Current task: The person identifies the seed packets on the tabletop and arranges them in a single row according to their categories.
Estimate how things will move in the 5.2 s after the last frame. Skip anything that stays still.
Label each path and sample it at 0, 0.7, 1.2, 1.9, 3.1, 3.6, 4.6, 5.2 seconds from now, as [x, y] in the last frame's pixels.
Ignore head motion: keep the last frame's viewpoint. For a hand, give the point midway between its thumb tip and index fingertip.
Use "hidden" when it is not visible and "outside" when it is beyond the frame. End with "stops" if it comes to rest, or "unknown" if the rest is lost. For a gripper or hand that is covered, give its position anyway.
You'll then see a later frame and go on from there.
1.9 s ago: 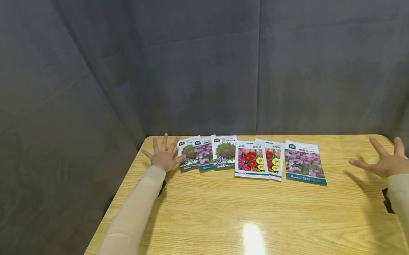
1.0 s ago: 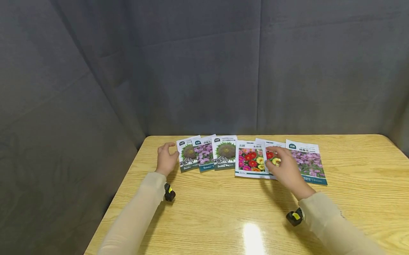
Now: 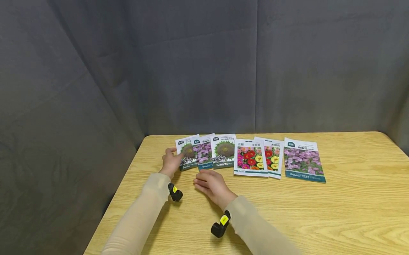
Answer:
sunflower seed packet: [188, 152] [187, 152] [184, 153] [179, 157] [173, 188] [170, 191] stops
left hand: [182, 150] [182, 153] [176, 154] [168, 160] [164, 184] [161, 189] stops
right hand: [200, 169] [195, 166] [195, 166] [194, 168] [187, 191] [185, 196] stops

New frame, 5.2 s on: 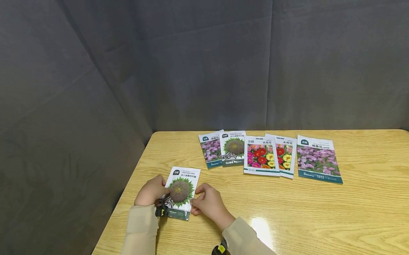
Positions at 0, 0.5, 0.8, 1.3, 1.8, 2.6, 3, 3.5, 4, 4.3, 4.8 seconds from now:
sunflower seed packet: [233, 148] [233, 148] [233, 148] [233, 148] [233, 148] [230, 143] [225, 143] [224, 154] [220, 164] [215, 176] [212, 190]
left hand: [170, 186] [172, 175] [185, 163] [213, 150] [222, 148] [220, 146] [214, 147] [208, 157] [204, 163] [201, 171] [198, 183]
right hand: [194, 193] [196, 187] [212, 171] [230, 164] [232, 163] [234, 162] [236, 161] [236, 157] [232, 164] [231, 174] [227, 186]

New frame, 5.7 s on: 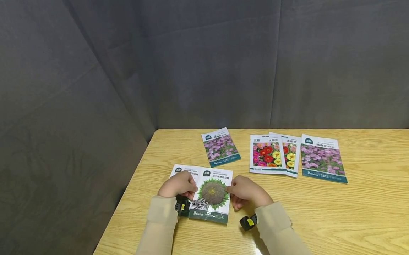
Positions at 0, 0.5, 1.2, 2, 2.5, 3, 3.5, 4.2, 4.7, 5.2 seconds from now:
pink flower seed packet: [220, 147] [220, 147] [220, 147] [220, 147] [220, 147] [220, 147] [220, 147] [222, 148] [224, 146] [233, 157]
left hand: [197, 187] [197, 187] [198, 185] [198, 184] [209, 166] [209, 145] [208, 145] [211, 145] [210, 148] [213, 155]
right hand: [227, 189] [227, 189] [227, 188] [227, 188] [229, 181] [239, 155] [239, 147] [237, 148] [239, 149] [244, 155]

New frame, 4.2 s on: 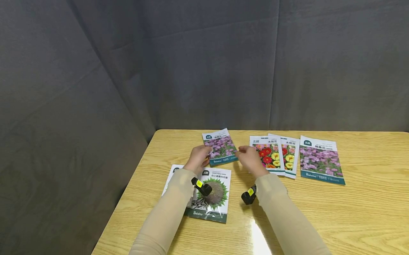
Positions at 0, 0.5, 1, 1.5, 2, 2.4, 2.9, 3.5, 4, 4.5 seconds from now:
pink flower seed packet: [220, 147] [224, 145] [230, 151] [240, 166] [245, 180] [248, 182] [247, 193] [246, 199] stops
left hand: [210, 146] [210, 149] [213, 155] [221, 167] [227, 174] [229, 177] [229, 185] [227, 191] stops
right hand: [237, 149] [238, 150] [244, 156] [254, 169] [260, 181] [262, 176] [260, 182] [259, 188] stops

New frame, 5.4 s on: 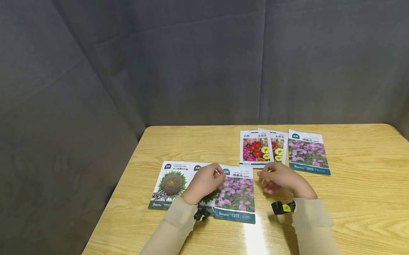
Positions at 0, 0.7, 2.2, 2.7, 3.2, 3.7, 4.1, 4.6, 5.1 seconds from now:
pink flower seed packet: [307, 152] [307, 152] [309, 153] [312, 158] [304, 165] [291, 170] [283, 182] [276, 192] [274, 196]
left hand: [224, 173] [254, 153] [291, 159] [291, 160] [282, 161] [269, 173] [261, 183] [253, 188] [252, 191]
right hand: [257, 174] [286, 152] [325, 161] unknown

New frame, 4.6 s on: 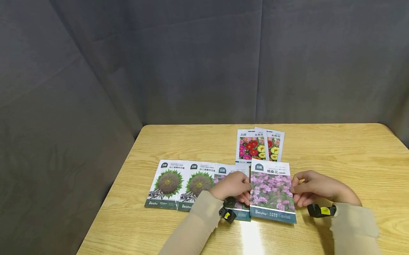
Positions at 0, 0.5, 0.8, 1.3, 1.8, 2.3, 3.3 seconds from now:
left hand: [250, 187] [248, 189] [248, 190] [247, 189] [247, 189] [245, 174] unknown
right hand: [288, 187] [284, 190] [284, 190] [283, 189] [282, 188] [284, 177] unknown

